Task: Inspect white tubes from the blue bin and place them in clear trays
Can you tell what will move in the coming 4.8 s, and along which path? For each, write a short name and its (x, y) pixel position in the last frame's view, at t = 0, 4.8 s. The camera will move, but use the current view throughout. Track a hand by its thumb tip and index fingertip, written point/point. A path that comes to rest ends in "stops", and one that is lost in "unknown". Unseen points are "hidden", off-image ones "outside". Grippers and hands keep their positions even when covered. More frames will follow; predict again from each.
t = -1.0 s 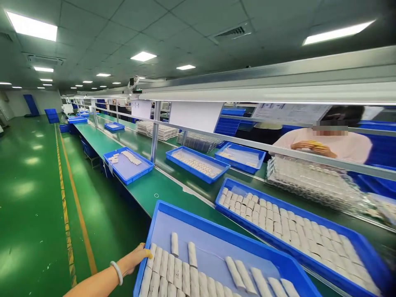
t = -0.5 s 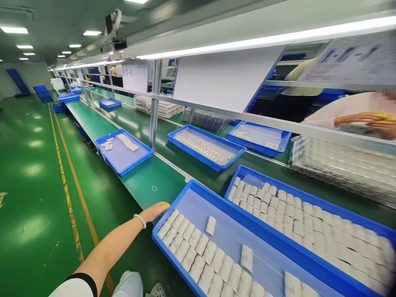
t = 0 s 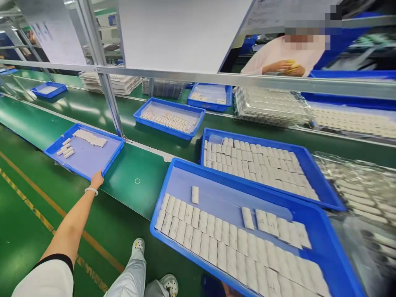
large blue bin with rows of white tubes: (247, 233) outside
blue bin with a few white tubes: (85, 151) (196, 238)
white plastic tube: (196, 195) (227, 228)
white plastic tube: (247, 218) (241, 227)
white plastic tube: (262, 220) (306, 257)
white plastic tube: (272, 224) (319, 262)
left hand: (108, 174)/(105, 173) (224, 259)/(208, 247)

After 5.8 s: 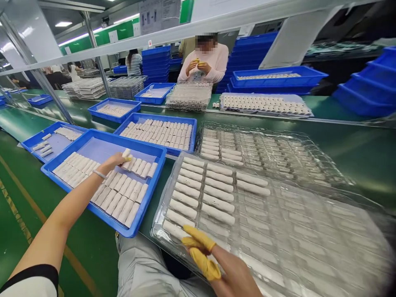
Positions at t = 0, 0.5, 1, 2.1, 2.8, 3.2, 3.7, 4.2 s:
white plastic tube: (126, 154) (188, 207) (208, 225) (198, 214) (198, 218) (199, 219) (199, 217) (189, 211)
white plastic tube: (128, 161) (201, 220) (226, 235) (212, 223) (210, 227) (211, 227) (225, 233) (217, 224)
left hand: (132, 158)/(129, 160) (189, 215)/(194, 205) (202, 229)/(216, 213) (193, 220)/(206, 202) (193, 223)/(205, 205) (192, 223)/(207, 206) (191, 203)/(199, 206) (176, 205)/(194, 205)

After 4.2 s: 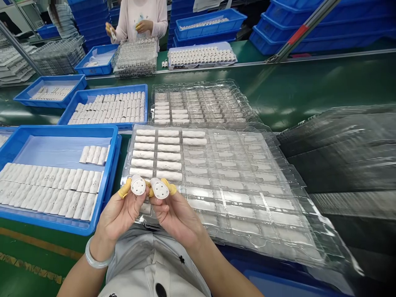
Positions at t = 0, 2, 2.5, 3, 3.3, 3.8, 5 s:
white plastic tube: (138, 186) (130, 112) hidden hidden hidden hidden hidden
white plastic tube: (160, 189) (183, 182) (163, 190) (141, 222) (142, 216) (145, 205) (143, 197)
left hand: (130, 182)/(141, 178) (139, 109)/(135, 111) (143, 179)/(144, 173) (139, 213)/(138, 192) (138, 207)/(140, 191) (137, 191)/(138, 185) (135, 191)/(136, 185)
right hand: (158, 176)/(150, 182) (189, 170)/(178, 174) (162, 180)/(158, 183) (143, 214)/(140, 199) (154, 203)/(144, 199) (151, 202)/(144, 204) (154, 198)/(146, 197)

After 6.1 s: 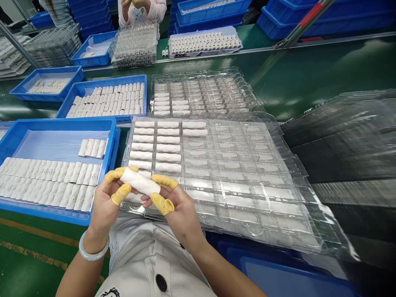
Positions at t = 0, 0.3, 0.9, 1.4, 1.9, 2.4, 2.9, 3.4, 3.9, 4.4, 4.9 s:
white plastic tube: (140, 182) (141, 183) (140, 184) (144, 184) (148, 185) (147, 186) (150, 184) (145, 184) (195, 137) (191, 138) (197, 140)
white plastic tube: (89, 148) (89, 148) (89, 148) (89, 148) (89, 148) (89, 148) (89, 148) (89, 148) (89, 148) (96, 148) (99, 147)
left hand: (129, 183)/(129, 174) (127, 179)/(132, 175) (133, 185)/(134, 177) (133, 186)/(134, 179) (133, 184)/(136, 178) (130, 184)/(134, 182) (134, 188)/(139, 178) (142, 187)/(143, 181) (108, 171)/(111, 161) (95, 146)/(92, 147) (101, 144)/(102, 145)
right hand: (151, 195)/(151, 181) (148, 199)/(153, 184) (151, 196)/(153, 184) (152, 196)/(157, 180) (156, 199)/(168, 179) (155, 199)/(166, 179) (156, 196)/(167, 174) (156, 196)/(147, 187) (201, 143)/(195, 136) (196, 156)/(192, 145) (169, 182)/(160, 168)

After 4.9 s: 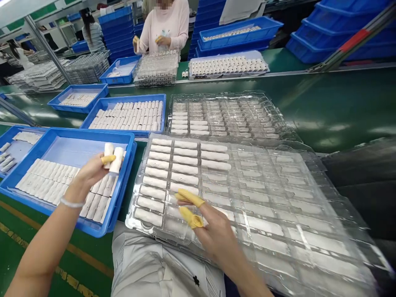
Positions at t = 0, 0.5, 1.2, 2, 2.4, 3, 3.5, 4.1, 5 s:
white plastic tube: (108, 154) (160, 200) (156, 207) (157, 212) (160, 202) (158, 201) (163, 210) (160, 208) (159, 209)
white plastic tube: (117, 160) (174, 209) (170, 213) (175, 221) (183, 210) (181, 207) (187, 217) (183, 214) (187, 218)
left hand: (119, 157)/(119, 158) (156, 208)/(162, 189) (153, 211)/(161, 191) (151, 195)/(160, 197) (147, 193)/(158, 192) (144, 192)/(157, 190) (156, 196)/(169, 197) (152, 191)/(166, 192) (149, 189)/(167, 200)
right hand: (184, 208)/(176, 190) (166, 211)/(167, 199) (166, 213)/(164, 200) (171, 209)/(162, 203) (181, 194)/(171, 198) (180, 192)/(168, 196) (185, 207)/(173, 209) (185, 200)/(168, 198) (183, 207)/(169, 203)

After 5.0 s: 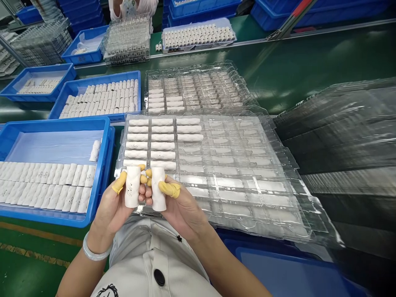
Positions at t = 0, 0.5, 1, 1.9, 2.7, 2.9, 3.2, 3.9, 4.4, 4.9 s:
white plastic tube: (132, 186) (131, 185) (134, 187) (131, 185) (131, 182) (131, 181) (132, 185) (133, 181) (183, 149) (193, 146)
white plastic tube: (158, 189) (156, 189) (164, 190) (158, 188) (157, 184) (157, 183) (161, 187) (160, 189) (196, 168) (190, 156)
left hand: (127, 170)/(144, 177) (124, 170)/(141, 172) (129, 171)/(143, 171) (129, 169)/(142, 168) (124, 168)/(141, 168) (126, 168)/(141, 166) (129, 170)/(143, 173) (129, 169)/(143, 170) (189, 156)/(193, 146) (186, 143)/(193, 137)
right hand: (157, 180)/(146, 179) (162, 170)/(144, 173) (162, 176)/(151, 179) (157, 178)/(150, 176) (163, 166)/(147, 161) (161, 170)/(150, 167) (158, 181)/(154, 182) (158, 183)/(149, 176) (201, 180)/(186, 170) (200, 165)/(183, 152)

